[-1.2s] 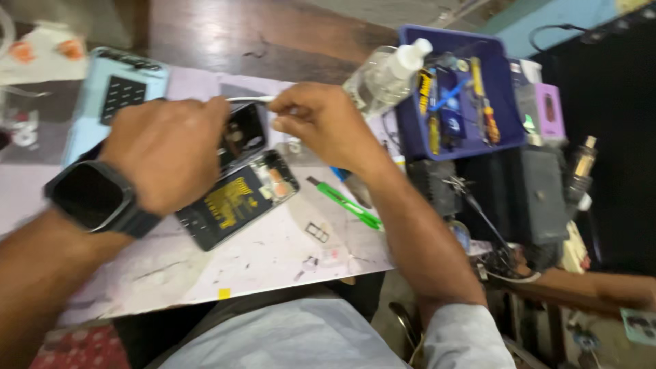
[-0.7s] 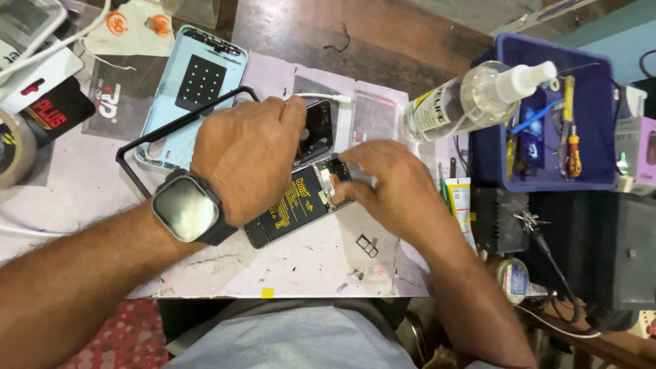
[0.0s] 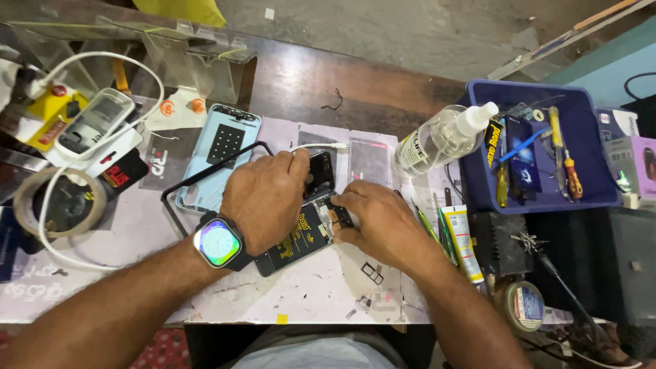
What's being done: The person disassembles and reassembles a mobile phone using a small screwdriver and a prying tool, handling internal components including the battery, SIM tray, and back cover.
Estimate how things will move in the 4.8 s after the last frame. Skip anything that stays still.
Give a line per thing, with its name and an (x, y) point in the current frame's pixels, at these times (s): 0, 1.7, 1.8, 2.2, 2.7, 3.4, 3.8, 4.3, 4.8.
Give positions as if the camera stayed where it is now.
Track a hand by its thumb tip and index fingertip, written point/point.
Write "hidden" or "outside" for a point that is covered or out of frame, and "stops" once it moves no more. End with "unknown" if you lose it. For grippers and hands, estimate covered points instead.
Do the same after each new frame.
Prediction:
dark blue phone back cover: (315, 176) (312, 163) (314, 168) (313, 171) (320, 175) (323, 167) (322, 173) (326, 170) (322, 182)
left hand: (295, 184)/(299, 160) (294, 166)/(297, 145) (287, 172)/(295, 149) (286, 180)/(294, 157) (301, 179)/(306, 157) (300, 177)/(310, 145) (300, 175)/(311, 152) (304, 180)/(312, 162) (294, 189)/(303, 179)

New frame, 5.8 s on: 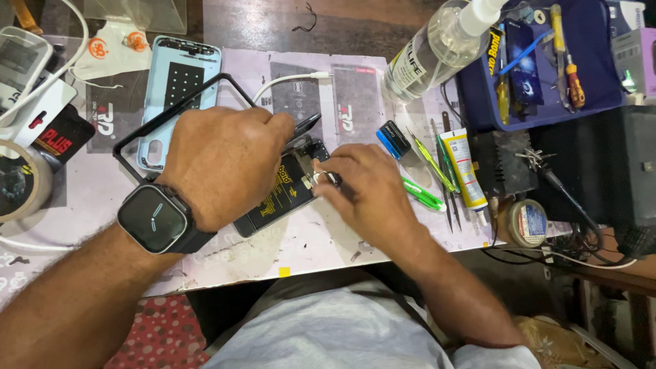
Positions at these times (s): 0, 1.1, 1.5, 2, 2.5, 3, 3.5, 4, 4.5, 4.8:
metal tweezers: (449, 202) (458, 196) (461, 189) (470, 176) (453, 212) (413, 245) (411, 215) (424, 176) (358, 132) (341, 129)
green utility knife: (420, 194) (420, 194) (421, 233) (413, 229) (413, 229) (399, 221) (415, 216) stops
left hand: (274, 146)/(273, 139) (277, 121)/(275, 116) (277, 127)/(271, 129) (280, 129)/(275, 121) (262, 127)/(260, 120) (269, 126)/(269, 117) (274, 119)/(261, 124) (262, 130)/(262, 122) (262, 132)/(263, 115) (268, 132)/(265, 110)
right hand: (316, 188)/(322, 165) (457, 206)/(470, 196) (450, 204)/(469, 184) (474, 198)/(483, 169) (457, 220)/(453, 208) (426, 228)/(417, 211) (401, 221)/(403, 210) (400, 186)/(397, 185) (335, 150)/(333, 131) (323, 149)/(325, 133)

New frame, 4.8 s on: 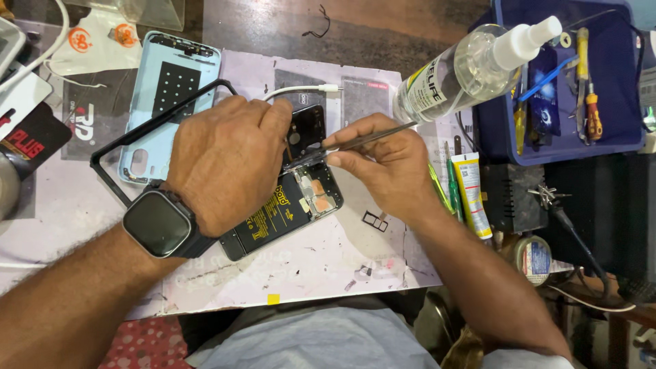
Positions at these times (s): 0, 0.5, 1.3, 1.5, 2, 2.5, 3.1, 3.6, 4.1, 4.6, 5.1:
dark blue phone back cover: (301, 134) (302, 134) (303, 135) (304, 138) (292, 186) (255, 208) (264, 194) (277, 191) (284, 176) (296, 191) (299, 189)
opened phone body with battery: (279, 211) (279, 211) (279, 211) (279, 211) (279, 211) (260, 235) hidden hidden hidden hidden (311, 213)
metal tweezers: (356, 142) (349, 137) (350, 143) (363, 135) (368, 128) (284, 180) (292, 175) (305, 164) (341, 177) (377, 180) (342, 171)
left hand: (279, 139)/(278, 116) (275, 138)/(281, 118) (271, 138)/(282, 112) (272, 140)/(281, 120) (280, 213)/(276, 209) (232, 259)/(213, 237) (270, 290)/(255, 224) (279, 243)/(269, 205) (294, 239)/(255, 191) (279, 242)/(269, 184) (273, 240)/(272, 182)
right hand: (333, 159)/(337, 144) (325, 154)/(330, 145) (329, 160)/(330, 147) (351, 148)/(354, 132) (340, 161)/(340, 136) (314, 219)/(290, 173) (306, 234)/(307, 178) (300, 215)/(319, 185) (322, 218)/(308, 197) (351, 208)/(352, 182) (342, 194)/(338, 168)

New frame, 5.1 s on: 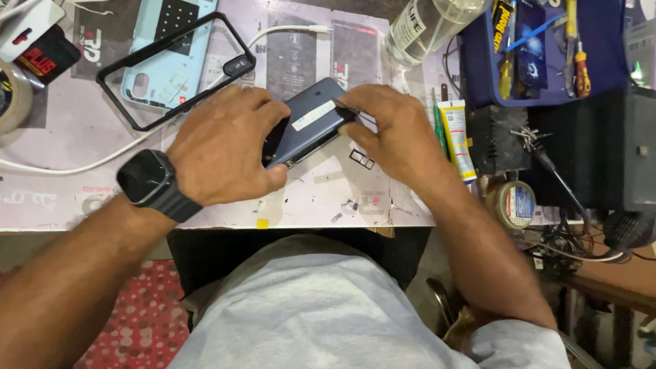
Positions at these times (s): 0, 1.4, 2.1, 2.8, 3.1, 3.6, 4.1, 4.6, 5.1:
dark blue phone back cover: (305, 121) (301, 123) (297, 112) (301, 112) (302, 107) stops
opened phone body with battery: (316, 146) (310, 147) (310, 137) (312, 129) stops
metal tweezers: (346, 107) (328, 175) (329, 163) (359, 154) (354, 153) (346, 141) (347, 145) (344, 146) (348, 150)
left hand: (280, 167)/(281, 113) (255, 164)/(263, 133) (274, 155)/(269, 133) (271, 153)/(264, 112) stops
right hand: (345, 130)/(343, 103) (322, 176)/(317, 157) (321, 163)/(320, 146) (357, 157)/(355, 147) (345, 157)/(350, 146) (340, 143)/(345, 133) (342, 146)/(346, 137) (338, 147)/(342, 140) (342, 151)/(348, 142)

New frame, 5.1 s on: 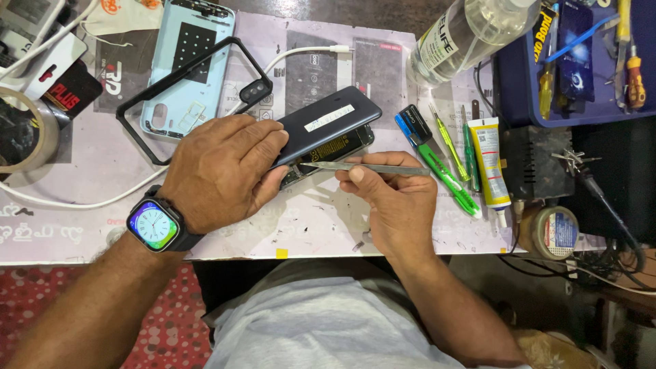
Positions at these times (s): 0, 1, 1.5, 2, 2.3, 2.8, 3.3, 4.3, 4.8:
left hand: (281, 172)/(281, 136) (280, 174)/(281, 137) (281, 173)/(280, 138) (283, 179)/(288, 144) (278, 176)/(275, 162) (282, 184)/(283, 180) (276, 195)/(279, 184) (281, 200)/(285, 177) (284, 199)/(288, 176)

